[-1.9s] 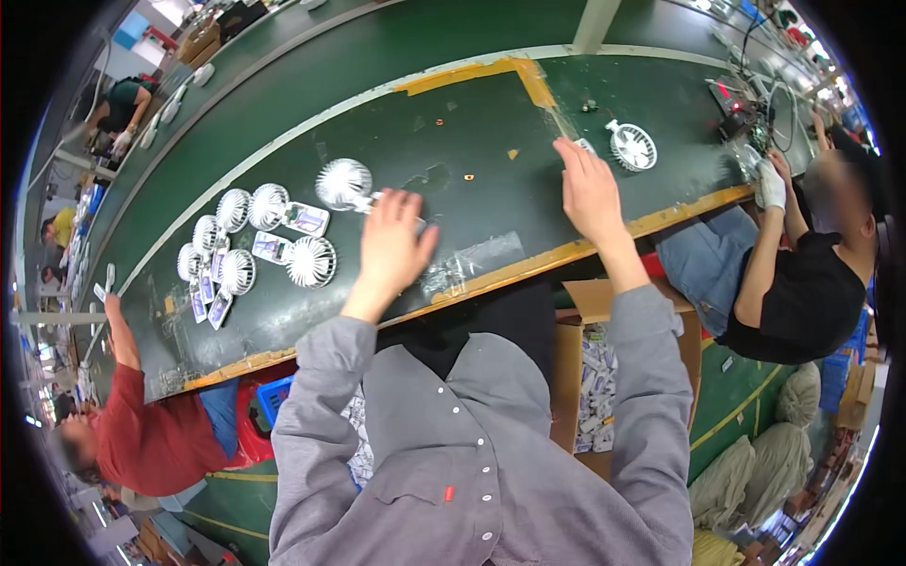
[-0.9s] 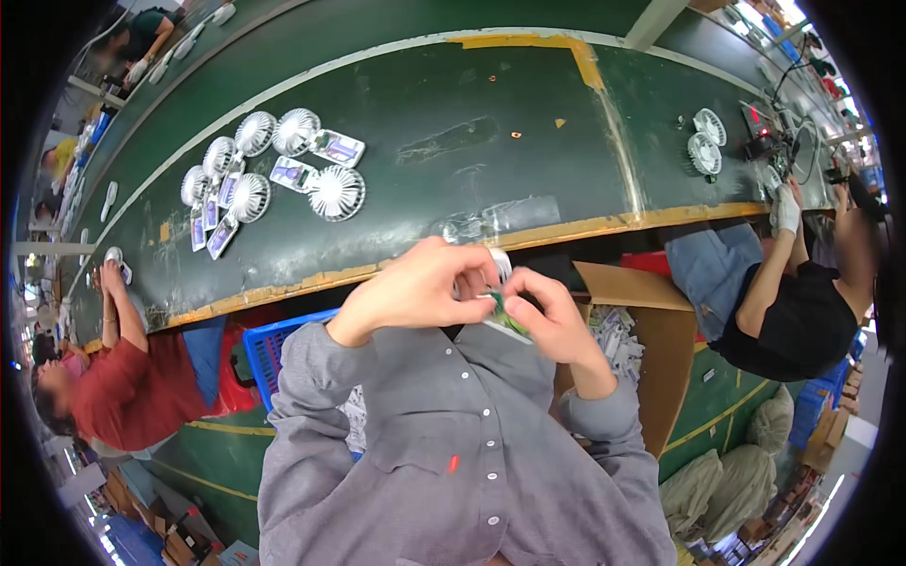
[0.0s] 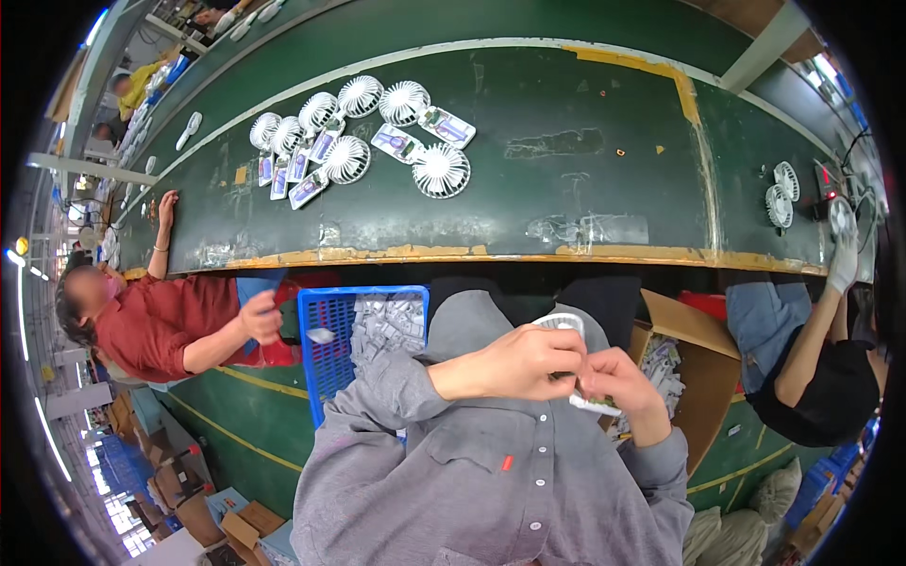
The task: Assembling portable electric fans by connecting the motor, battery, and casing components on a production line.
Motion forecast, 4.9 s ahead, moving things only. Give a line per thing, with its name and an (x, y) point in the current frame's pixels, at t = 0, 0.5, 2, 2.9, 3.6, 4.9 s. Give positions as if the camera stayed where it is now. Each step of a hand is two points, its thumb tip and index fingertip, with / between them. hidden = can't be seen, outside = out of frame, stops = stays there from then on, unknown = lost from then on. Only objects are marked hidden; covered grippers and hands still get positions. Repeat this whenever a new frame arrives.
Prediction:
white portable fan with green battery: (566, 334) (522, 338) (722, 207) (751, 189) stops
white portable fan with purple battery: (413, 109) (413, 109) (538, 134) (533, 201) (575, 346) (601, 402)
left hand: (571, 377)/(578, 373) (508, 305)/(503, 292) (539, 176)/(555, 159) (562, 247)/(590, 222) (573, 339)/(590, 324) (591, 385)/(601, 376)
right hand: (582, 381)/(585, 393) (652, 401)/(656, 400) (731, 223)/(730, 220) (561, 245)/(567, 248) (586, 336)/(577, 334) (599, 389)/(591, 398)

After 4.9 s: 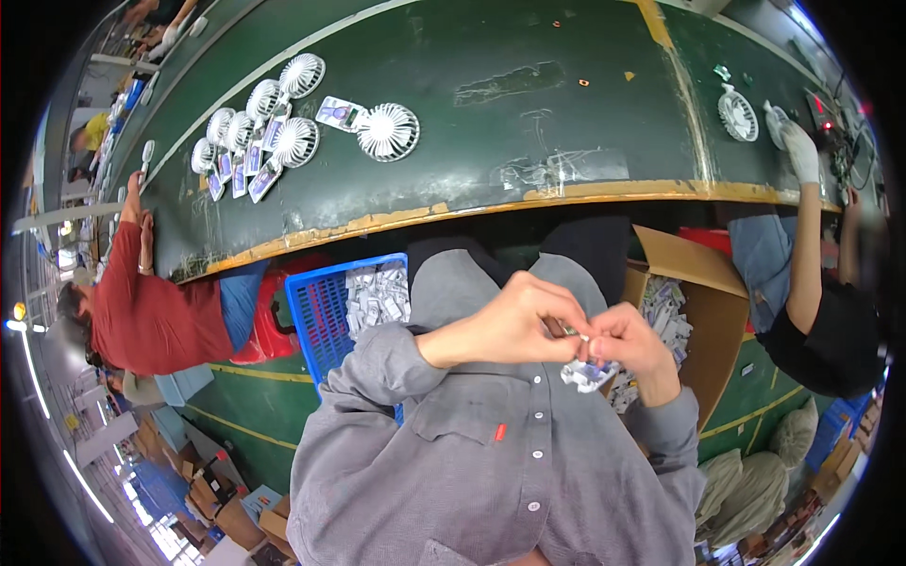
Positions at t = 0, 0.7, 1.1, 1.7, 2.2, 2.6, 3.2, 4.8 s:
white portable fan with purple battery: (583, 365) (513, 272) (618, 281) (713, 185) (726, 111) (750, 97) stops
white portable fan with purple battery: (379, 129) (379, 129) (379, 129) (427, 129) (483, 141) (543, 187) (583, 232) (535, 291)
left hand: (575, 343)/(586, 332) (501, 276)/(504, 261) (495, 231)/(511, 216) (439, 149)/(407, 110) (391, 132)/(446, 105) (455, 156)/(528, 151) (585, 285)/(601, 250) (526, 311)/(530, 288)
right hand: (587, 345)/(580, 355) (652, 357)/(667, 343) (628, 263)/(587, 243) (730, 211)/(717, 178) (721, 131)/(726, 123) (563, 243)/(601, 170) (611, 270)/(580, 260) (655, 419)/(587, 367)

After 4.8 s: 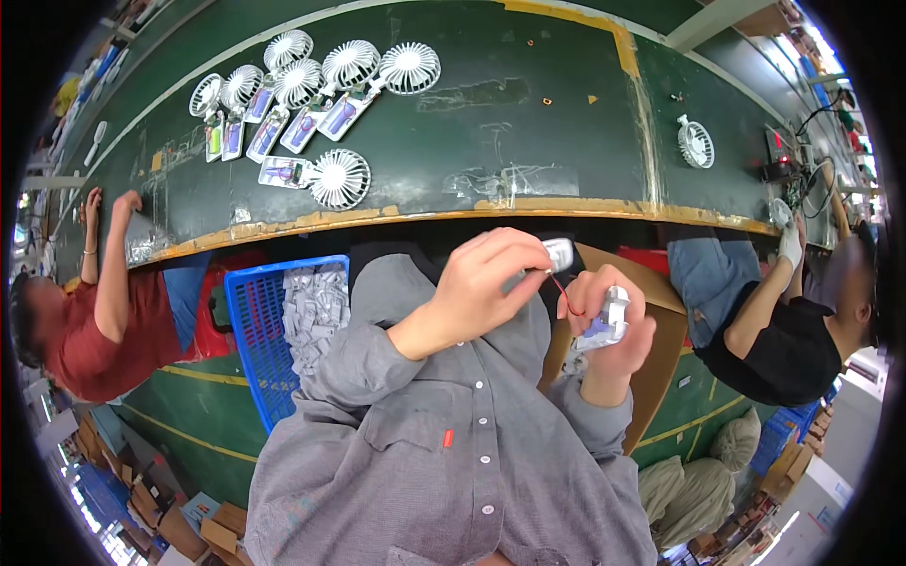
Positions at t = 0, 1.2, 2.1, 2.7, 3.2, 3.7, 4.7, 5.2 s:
white portable fan with purple battery: (558, 259) (510, 315) (568, 309) (657, 228) (656, 141) (698, 137) stops
white portable fan with purple battery: (331, 178) (331, 178) (331, 178) (336, 178) (390, 161) (431, 185) (452, 248) (435, 245)
left hand: (539, 279)/(548, 260) (489, 324)/(494, 326) (498, 389)/(507, 390) (359, 195)/(330, 144) (305, 175)/(359, 128) (339, 172)/(426, 136) (376, 255)/(430, 213) (364, 244)/(413, 208)
right hand: (648, 326)/(590, 314) (537, 394)/(548, 402) (594, 276)/(571, 260) (684, 244)/(672, 216) (654, 156)/(654, 152) (639, 144)/(667, 122) (545, 295)/(546, 261) (599, 290)/(572, 259)

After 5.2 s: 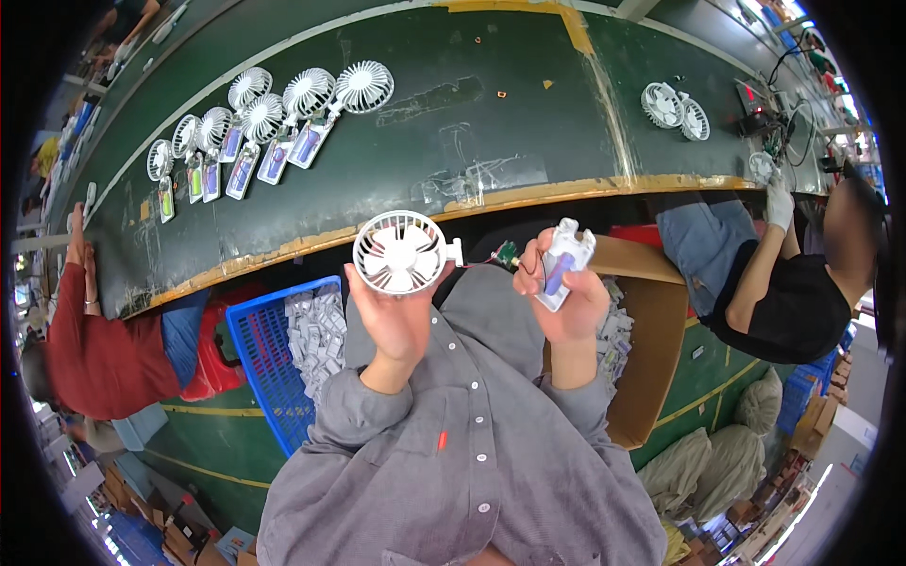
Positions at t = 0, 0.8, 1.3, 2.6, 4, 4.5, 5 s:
white portable fan with purple battery: (411, 253) (498, 283) (479, 323) (521, 208) (651, 114) (643, 110) (643, 110)
white portable fan with purple battery: (358, 92) (358, 92) (358, 92) (358, 92) (419, 107) (461, 194) (449, 329)
left hand: (345, 262)/(388, 221) (490, 278)/(503, 261) (475, 315)/(481, 306) (388, 166)/(383, 140) (454, 165)/(456, 149) (486, 265)/(489, 233) (464, 310)/(462, 296)
right hand: (578, 273)/(548, 247) (549, 278)/(543, 275) (495, 315)/(489, 329) (574, 231)/(536, 201) (636, 134)/(646, 122) (493, 232)/(500, 224) (486, 305)/(488, 316)

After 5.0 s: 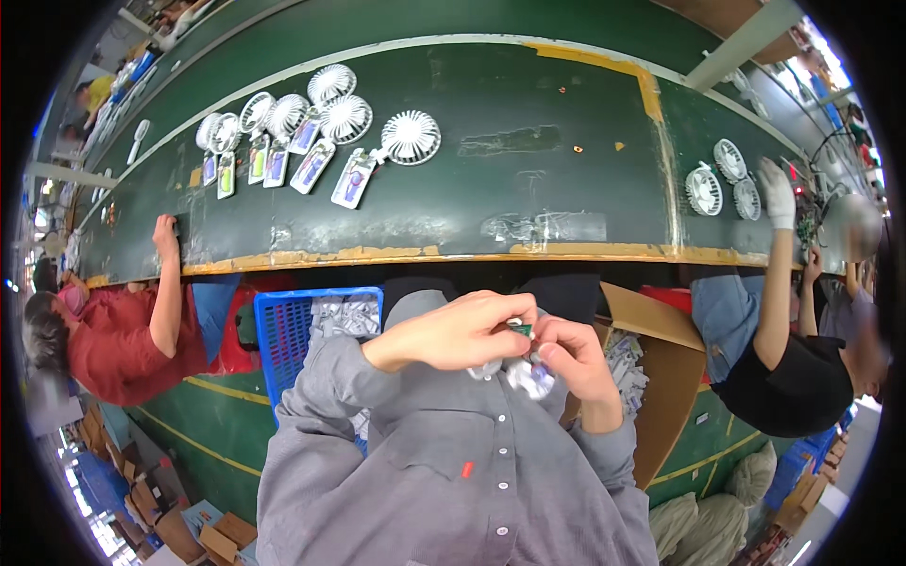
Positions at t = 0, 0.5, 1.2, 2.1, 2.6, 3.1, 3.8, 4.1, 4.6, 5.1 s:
white portable fan with purple battery: (510, 365) (550, 362) (506, 320) (522, 344) (562, 340) (623, 317) (682, 239) (712, 183) (725, 176) (725, 176)
white portable fan with purple battery: (403, 143) (403, 143) (403, 143) (403, 143) (403, 143) (403, 143) (488, 170) (490, 178) (514, 308) (575, 332)
left hand: (521, 349)/(520, 336) (535, 356)/(561, 334) (525, 362)/(537, 357) (498, 325)/(502, 313) (499, 269)/(509, 251) (390, 179)/(368, 146) (482, 214)/(506, 198) (499, 232)/(506, 225) (537, 272)/(532, 266) (545, 350)/(567, 339)
right hand: (539, 347)/(538, 358) (545, 348)/(536, 349) (533, 370)/(535, 380) (617, 417)/(619, 418) (524, 370)/(552, 348) (655, 338)/(642, 301) (689, 256)/(687, 246) (697, 195)/(707, 184) (544, 303)/(537, 283) (558, 350)/(545, 357)

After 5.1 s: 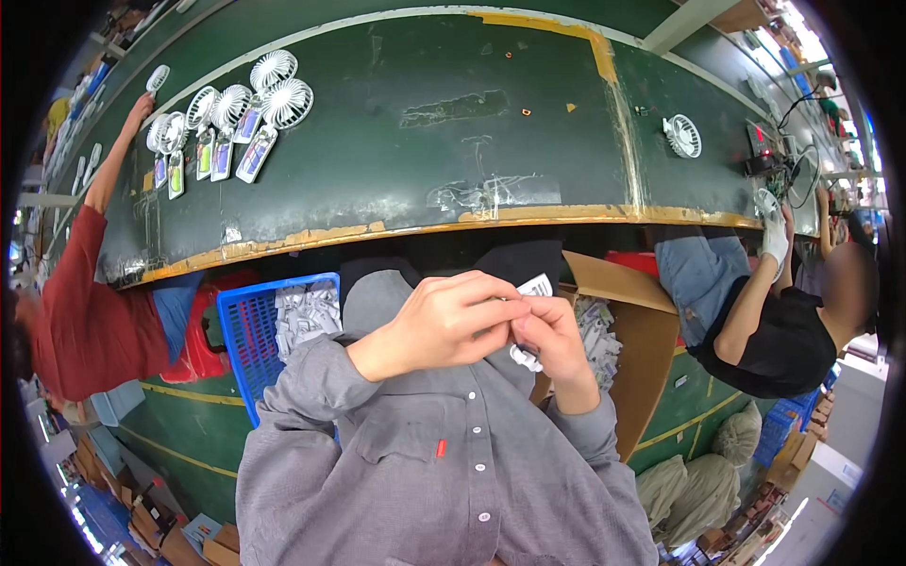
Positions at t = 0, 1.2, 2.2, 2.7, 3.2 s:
white portable fan with purple battery: (532, 297) (453, 275) (641, 194) (666, 132) (666, 131)
left hand: (503, 319)/(525, 305) (378, 242)/(382, 226) (531, 248)/(552, 198) (503, 102)/(512, 59) (341, 102)/(335, 62)
right hand: (518, 318)/(505, 327) (569, 336)/(569, 325) (657, 222)/(655, 209) (648, 159)/(666, 145) (541, 285)/(551, 269)

